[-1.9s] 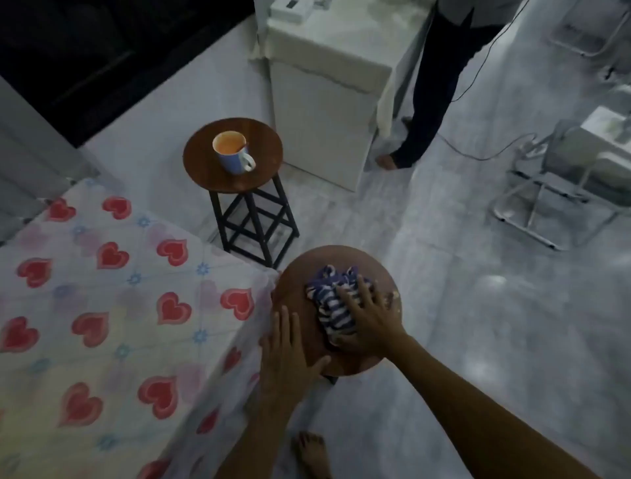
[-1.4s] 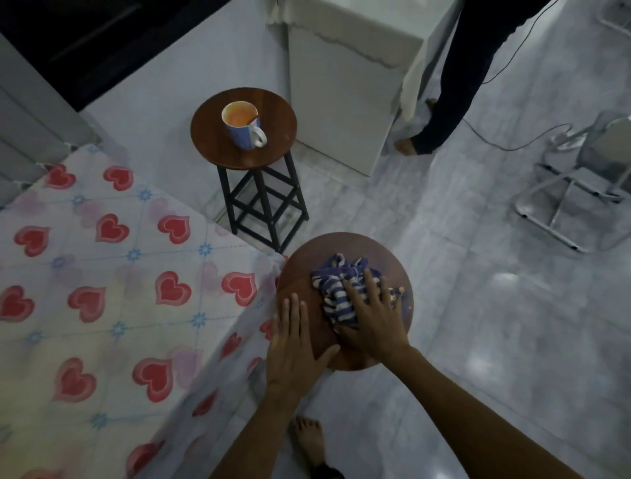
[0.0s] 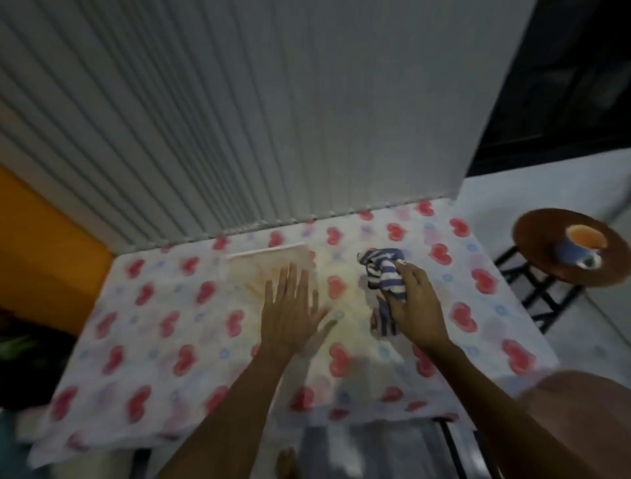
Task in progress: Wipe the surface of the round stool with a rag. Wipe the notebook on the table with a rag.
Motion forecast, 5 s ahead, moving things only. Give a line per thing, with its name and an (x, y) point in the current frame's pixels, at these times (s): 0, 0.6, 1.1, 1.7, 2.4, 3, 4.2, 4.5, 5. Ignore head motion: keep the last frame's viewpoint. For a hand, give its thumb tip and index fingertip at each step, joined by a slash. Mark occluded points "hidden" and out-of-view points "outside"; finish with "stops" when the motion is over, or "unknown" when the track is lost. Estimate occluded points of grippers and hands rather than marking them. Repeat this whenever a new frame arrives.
blue and white striped rag: (385, 281) (306, 269) (306, 249) (277, 262) (264, 292) (270, 293) (280, 282) (259, 305) (271, 287)
cream spiral notebook: (268, 275) (264, 269) (260, 252) (265, 298) (259, 298) stops
left hand: (327, 306)/(303, 279) (244, 258)/(254, 247) (231, 234)/(236, 239) (231, 310)/(237, 320) (251, 326)/(242, 296) (254, 331)/(244, 297) (255, 333)/(242, 297) (253, 331)/(247, 299) (256, 336)/(243, 295)
right hand: (383, 293)/(395, 267) (304, 276)/(319, 259) (303, 253)/(321, 236) (276, 270)/(289, 248) (259, 313)/(270, 290) (256, 316)/(264, 290) (268, 284)/(279, 268) (245, 333)/(253, 308) (260, 294)/(267, 274)

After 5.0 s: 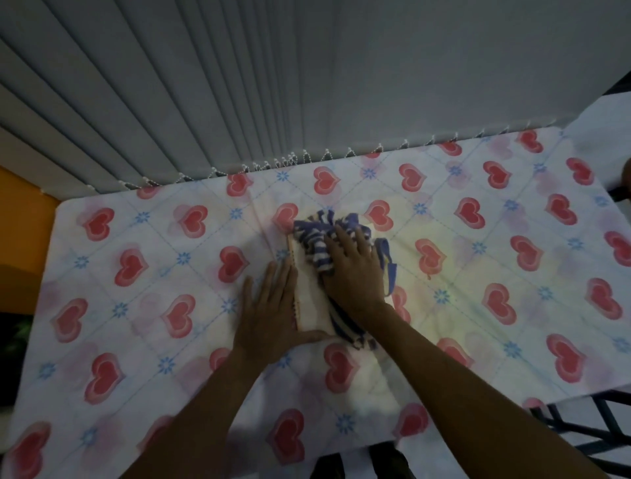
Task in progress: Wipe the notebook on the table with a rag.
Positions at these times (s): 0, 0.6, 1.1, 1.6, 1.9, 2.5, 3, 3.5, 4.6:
blue and white striped rag: (337, 259) (352, 251) (353, 260) (349, 279) (324, 268) (336, 262) (336, 254) (342, 294) outside
left hand: (328, 333)/(292, 270) (329, 334)/(291, 270) (328, 333)/(290, 270) (328, 333)/(290, 268) (329, 334)/(294, 270) (328, 334)/(290, 271) (328, 334)/(290, 269) (331, 334)/(294, 276) outside/(603, 286)
right hand: (322, 270)/(327, 237) (335, 254)/(343, 224) (340, 264)/(342, 232) (350, 294)/(345, 260) (313, 300)/(310, 264) (328, 283)/(321, 248) (321, 269)/(319, 234) (338, 334)/(330, 298) outside

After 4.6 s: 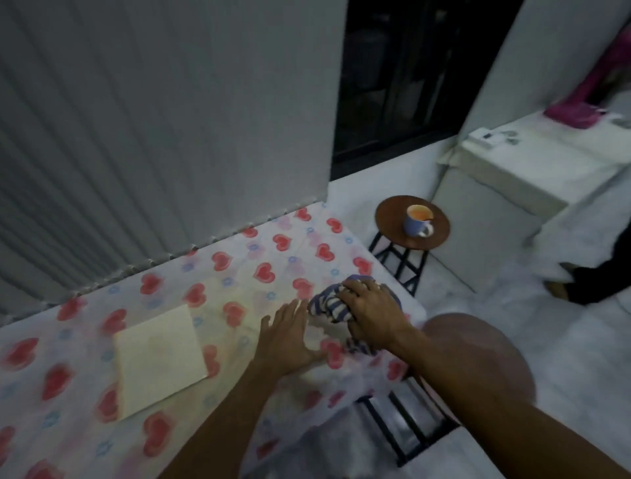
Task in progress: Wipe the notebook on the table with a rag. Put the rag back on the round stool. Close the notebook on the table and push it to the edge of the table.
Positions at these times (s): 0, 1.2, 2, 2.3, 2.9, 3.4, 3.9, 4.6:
blue and white striped rag: (347, 306) (487, 365) hidden hidden hidden hidden hidden (425, 351)
cream spiral notebook: (160, 360) (160, 360) (160, 360) (165, 358) (181, 360) (183, 363) (184, 353) (190, 335)
left hand: (332, 348)/(304, 297) (465, 380)/(440, 339) (207, 364)/(165, 375) (159, 365)/(127, 394) (129, 378)/(110, 421) (123, 389)/(133, 414) (115, 376)/(115, 398) (145, 351)/(126, 329)
right hand: (350, 322)/(338, 290) (450, 361)/(458, 342) (205, 337)/(206, 316) (164, 340)/(166, 320) (135, 326)/(144, 315) (145, 319)/(153, 319) (167, 309)/(167, 304) (215, 325)/(207, 296)

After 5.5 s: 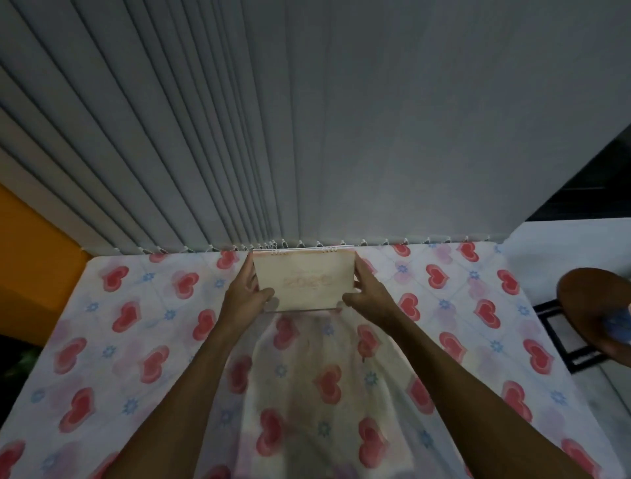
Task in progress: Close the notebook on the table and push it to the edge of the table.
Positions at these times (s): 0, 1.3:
cream spiral notebook: (304, 279) (295, 239)
left hand: (269, 296)/(257, 253) (263, 265)/(258, 225)
right hand: (339, 297)/(346, 256) (323, 263)/(332, 226)

